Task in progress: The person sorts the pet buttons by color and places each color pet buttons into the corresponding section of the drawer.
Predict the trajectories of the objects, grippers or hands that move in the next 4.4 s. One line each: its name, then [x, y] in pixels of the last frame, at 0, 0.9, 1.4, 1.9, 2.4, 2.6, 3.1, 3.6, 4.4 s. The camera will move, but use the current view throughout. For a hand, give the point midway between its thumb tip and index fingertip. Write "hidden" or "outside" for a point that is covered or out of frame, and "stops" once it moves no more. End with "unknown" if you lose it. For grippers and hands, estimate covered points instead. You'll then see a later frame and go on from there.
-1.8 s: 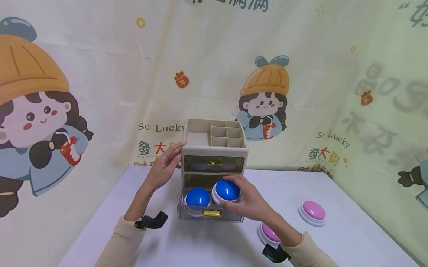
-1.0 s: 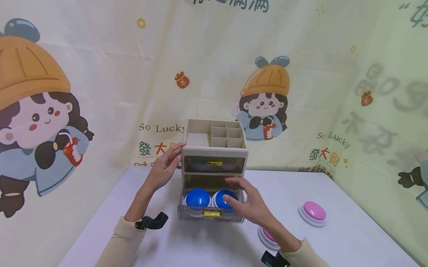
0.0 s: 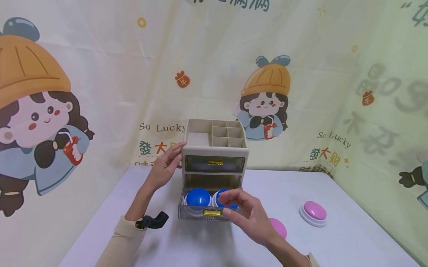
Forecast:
translucent drawer with gold handle: [211, 206] [211, 206] [211, 206] [212, 207] [212, 206] [212, 206] [214, 201] [213, 193] [213, 182]
right hand: [222, 206] [212, 228] [210, 227] [212, 221] [212, 218] [212, 217] [215, 210] [212, 201] [213, 189]

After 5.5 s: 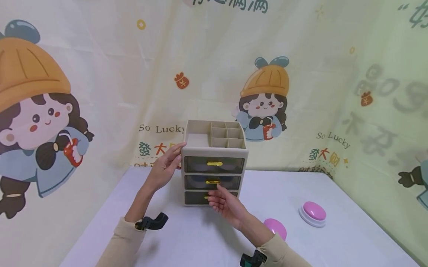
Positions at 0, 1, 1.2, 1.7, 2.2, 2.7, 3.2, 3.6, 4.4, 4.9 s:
translucent drawer with gold handle: [211, 198] [211, 198] [211, 198] [211, 199] [211, 199] [211, 203] [211, 208] [211, 211] [211, 219] [211, 219]
right hand: [212, 191] [211, 201] [212, 201] [211, 205] [211, 203] [211, 209] [211, 216] [211, 222] [211, 232] [210, 240]

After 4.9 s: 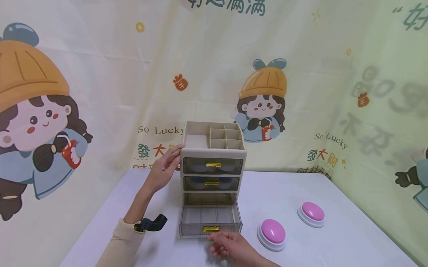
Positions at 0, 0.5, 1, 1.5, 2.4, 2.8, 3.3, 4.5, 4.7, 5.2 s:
right hand: [209, 241] [217, 242] [232, 244] [247, 237] [266, 226] [267, 226] [267, 227] [268, 227] [269, 224] [260, 228]

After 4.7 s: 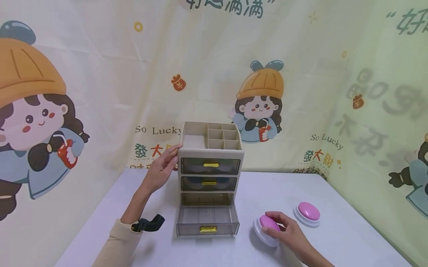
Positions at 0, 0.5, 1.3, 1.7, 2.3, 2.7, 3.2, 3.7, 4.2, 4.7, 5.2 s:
pink pet button: [268, 229] [262, 230] [254, 234] [246, 230] [240, 217] [233, 213] [222, 209] [212, 207] [201, 205] [197, 206] [194, 209]
right hand: [266, 223] [257, 228] [250, 234] [241, 228] [239, 207] [232, 204] [220, 200] [209, 196] [197, 196] [192, 199] [189, 206]

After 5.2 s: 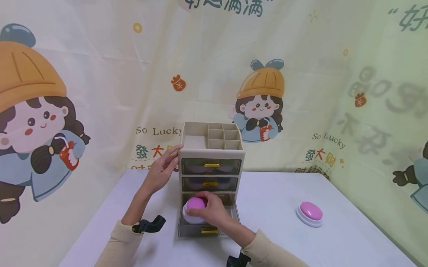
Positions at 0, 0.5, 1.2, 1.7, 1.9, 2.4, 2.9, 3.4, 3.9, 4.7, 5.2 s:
right hand: [190, 206] [189, 211] [201, 197] [208, 199] [211, 197] [224, 193] [242, 190] [259, 188] [273, 187] [289, 187] [300, 189]

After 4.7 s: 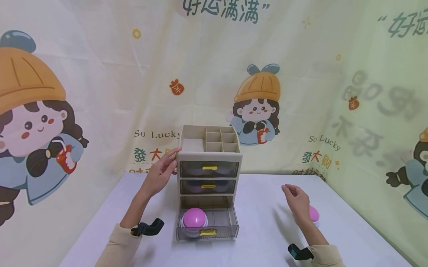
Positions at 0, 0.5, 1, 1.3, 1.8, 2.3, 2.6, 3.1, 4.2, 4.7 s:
pink pet button: [312, 215] [312, 215] [312, 215] [312, 215] [299, 211] [299, 211] [301, 210] [294, 202] [263, 193] [247, 191]
right hand: [286, 188] [297, 190] [308, 195] [311, 197] [302, 204] [300, 207] [303, 204] [302, 196] [267, 191] [249, 192]

